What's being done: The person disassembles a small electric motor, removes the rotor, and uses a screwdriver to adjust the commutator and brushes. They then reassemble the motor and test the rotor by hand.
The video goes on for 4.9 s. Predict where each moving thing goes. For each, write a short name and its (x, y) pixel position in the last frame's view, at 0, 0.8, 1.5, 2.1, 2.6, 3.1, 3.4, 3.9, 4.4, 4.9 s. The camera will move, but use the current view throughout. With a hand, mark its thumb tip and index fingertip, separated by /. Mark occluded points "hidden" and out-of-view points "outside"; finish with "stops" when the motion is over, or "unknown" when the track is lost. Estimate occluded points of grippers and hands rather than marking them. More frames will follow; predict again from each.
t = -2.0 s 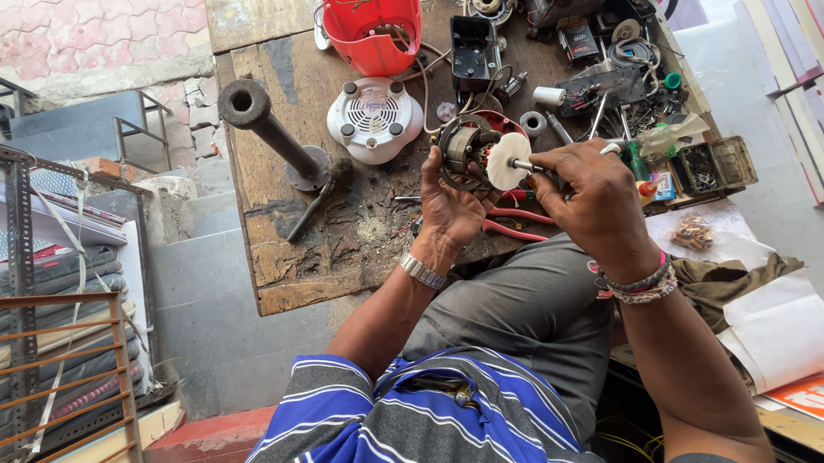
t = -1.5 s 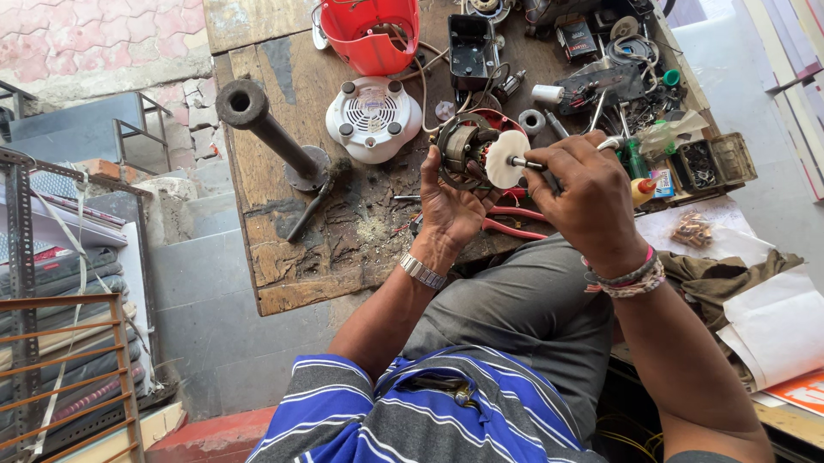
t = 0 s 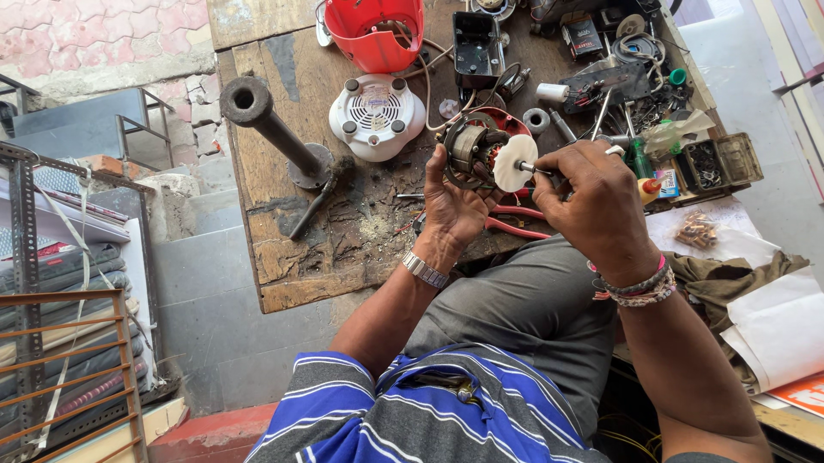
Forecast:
electric motor with white fan and coloured wires: (479, 152) (469, 124) (461, 135) (448, 130) (413, 112) (409, 103) (400, 106) (444, 123) (467, 129) (466, 132)
grey metal motor end bracket with black ring: hidden (463, 230) (463, 230) (463, 230) (451, 222) (448, 226) (468, 232) (557, 111) (517, 132) (515, 146)
left hand: (436, 152)/(479, 145) (423, 129)/(465, 119) (417, 142)/(459, 129) (403, 133)/(450, 129) (374, 123)/(428, 103) (368, 118)/(419, 93) (362, 122)/(409, 98) (402, 133)/(448, 116) (427, 134)/(469, 125) (423, 135)/(481, 125)
right hand: (539, 180)/(540, 164) (517, 138)/(524, 128) (503, 169)/(499, 146) (518, 171)/(535, 144) (470, 233)/(479, 220) (469, 225)/(468, 230) (478, 226)/(481, 225) (531, 156)/(544, 150) (505, 172)/(504, 162) (501, 186)/(500, 177)

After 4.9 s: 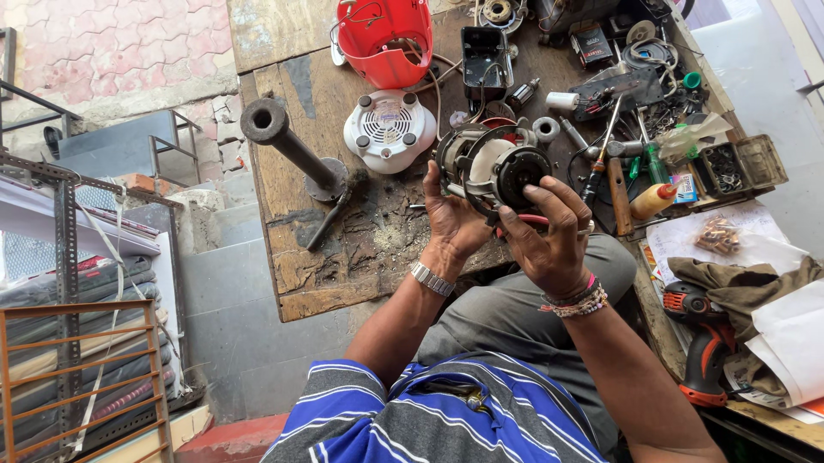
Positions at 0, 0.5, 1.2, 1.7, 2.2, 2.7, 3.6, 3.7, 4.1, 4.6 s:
electric motor with white fan and coloured wires: (469, 158) (474, 161) (481, 167) (491, 165) (493, 167) (485, 167) (491, 168) (490, 168) (492, 161) (501, 157)
grey metal motor end bracket with black ring: (514, 175) (513, 183) (525, 200) (536, 199) (546, 196) (512, 185) (540, 200) (539, 200) (556, 164) (562, 162)
left hand: (427, 163)/(483, 151) (432, 165)/(487, 154) (442, 168)/(499, 155) (449, 173)/(501, 158) (450, 170)/(502, 159) (440, 168)/(504, 155) (450, 172)/(505, 155) (448, 172)/(501, 154) (465, 185)/(491, 169) (473, 185)/(477, 191)
right hand: (503, 213)/(500, 206) (488, 232)/(500, 216) (532, 238)/(533, 180) (528, 237)/(558, 173) (518, 213)/(572, 183) (502, 224)/(542, 155) (530, 234)/(562, 166) (531, 234)/(559, 167) (553, 200)/(571, 132) (556, 196)/(575, 128)

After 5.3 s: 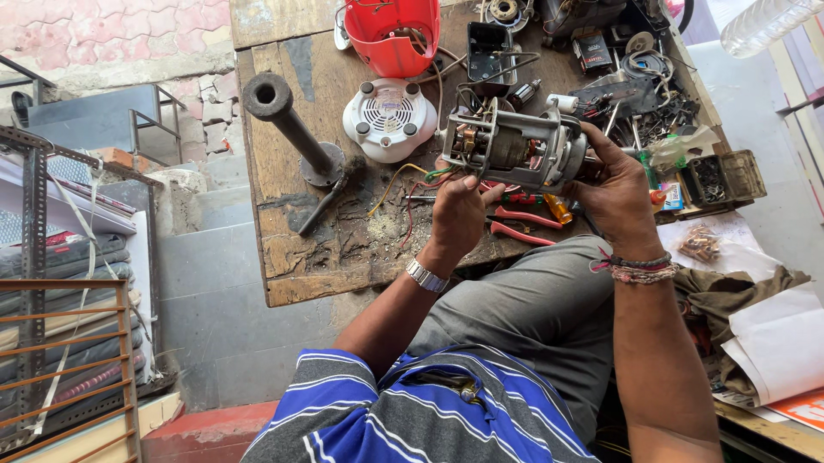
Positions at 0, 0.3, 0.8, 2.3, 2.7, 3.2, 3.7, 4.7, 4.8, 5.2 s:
electric motor with white fan and coloured wires: (505, 147) (506, 148) (503, 147) (482, 159) (483, 153) (486, 149) (485, 153) (480, 154) (481, 154) (488, 151)
grey metal motor end bracket with black ring: (564, 152) (565, 155) (561, 156) (512, 170) (510, 166) (515, 162) (514, 166) (518, 175) (521, 175) (531, 175)
left hand: (467, 181)/(470, 178) (474, 193)/(463, 161) (482, 186)/(485, 162) (446, 143)/(491, 140) (447, 140)/(491, 137) (452, 135)/(493, 131) (450, 138)/(490, 138) (453, 151)/(485, 145) (455, 153)/(488, 147) (481, 171)/(489, 152)
right hand: (555, 185)/(578, 120) (552, 187)/(577, 124) (549, 189)/(574, 126) (503, 209)/(503, 141) (502, 206)/(506, 141) (505, 197)/(519, 140) (504, 202)/(509, 140) (533, 203)/(535, 156) (530, 202)/(540, 157) (517, 196)/(558, 159)

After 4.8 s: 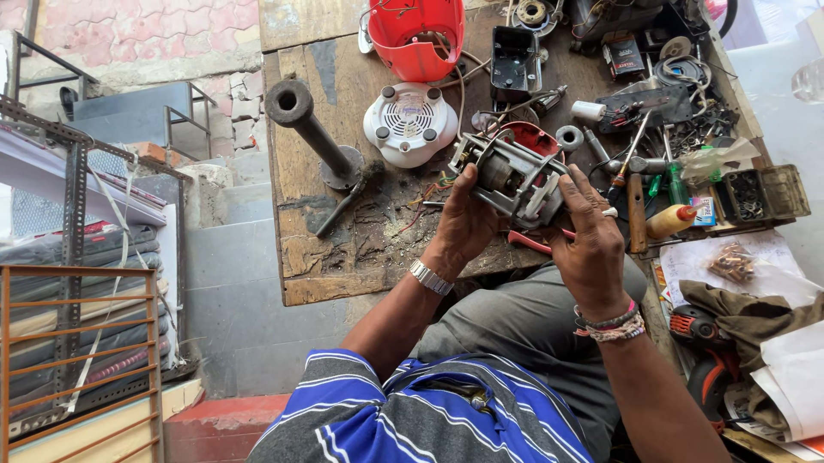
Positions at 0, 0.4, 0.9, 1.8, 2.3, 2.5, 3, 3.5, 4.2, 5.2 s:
electric motor with white fan and coloured wires: (497, 171) (505, 167) (504, 160) (530, 168) (530, 176) (531, 180) (517, 171) (510, 177) (469, 117) (409, 173)
grey metal motor end bracket with black ring: (543, 195) (554, 196) (556, 189) (566, 199) (559, 206) (557, 212) (555, 199) (548, 218) (495, 141) (445, 186)
small red plastic bowl-shaped housing: (529, 140) (529, 140) (529, 140) (529, 140) (529, 140) (529, 140) (529, 140) (529, 140) (529, 140) (545, 167)
left hand: (468, 169)/(506, 161) (496, 191)/(506, 168) (501, 192)/(494, 159) (542, 215)/(501, 136) (544, 226)/(501, 153) (544, 229)/(505, 156) (532, 212)/(501, 150) (509, 209)/(487, 162) (495, 161)/(450, 98) (439, 195)/(384, 159)
right hand: (552, 226)/(566, 177) (538, 220)/(587, 180) (545, 235)/(605, 163) (576, 216)/(608, 175) (568, 226)/(587, 185) (580, 223)/(579, 187) (562, 226)/(591, 195) (553, 224)/(589, 190) (549, 215)/(574, 191) (522, 219)/(540, 189)

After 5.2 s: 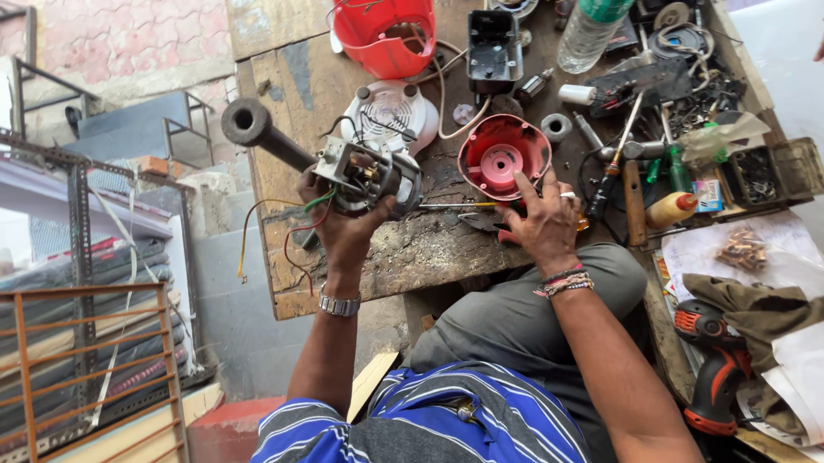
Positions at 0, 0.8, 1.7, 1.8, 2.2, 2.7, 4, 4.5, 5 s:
electric motor with white fan and coloured wires: (357, 175) (314, 174) (329, 129) (342, 126) (381, 125) (490, 153) (494, 168) stops
grey metal motor end bracket with black ring: (400, 185) (363, 181) (388, 148) (400, 144) (432, 146) (499, 178) (498, 193) stops
small red plastic bowl-shaped housing: (505, 157) (514, 162) (486, 224) stops
screwdriver with amber handle: (581, 221) hidden (543, 215) (546, 217) (544, 221) (554, 221) (551, 221) (549, 216) (548, 212)
left hand: (394, 197)/(328, 160) (359, 198)/(279, 165) (342, 163)/(289, 117) (334, 152)/(310, 110) (393, 155)/(366, 120) (511, 189)/(462, 133) (467, 207)/(451, 173) (459, 257)/(453, 245) (491, 282)/(483, 287)
right hand: (503, 210)/(520, 176) (531, 204)/(543, 193) (535, 207)/(555, 184) (537, 208)/(556, 185) (533, 211)/(547, 191) (543, 210)/(563, 188) (539, 214)/(559, 195) (539, 216)/(549, 202) (529, 211)/(537, 212)

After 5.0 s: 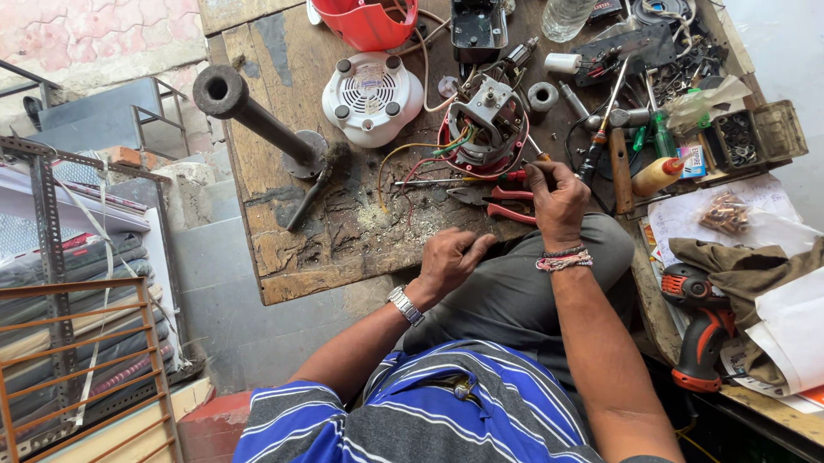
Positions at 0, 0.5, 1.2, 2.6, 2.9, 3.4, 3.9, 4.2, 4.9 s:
left hand: (490, 240)/(482, 246) (487, 224)/(476, 197) (497, 152)/(438, 82) (500, 139)/(449, 74) (500, 141)/(448, 76) (478, 190)/(437, 141) (496, 233)/(496, 223) (512, 240)/(511, 231) (482, 178)/(474, 153)
right hand: (527, 165)/(534, 167) (538, 168)/(541, 155) (483, 147)/(527, 96) (477, 143)/(518, 91) (478, 144)/(518, 94) (587, 132)/(606, 113) (539, 160)/(537, 159) (535, 161)/(530, 164) (535, 149)/(537, 136)

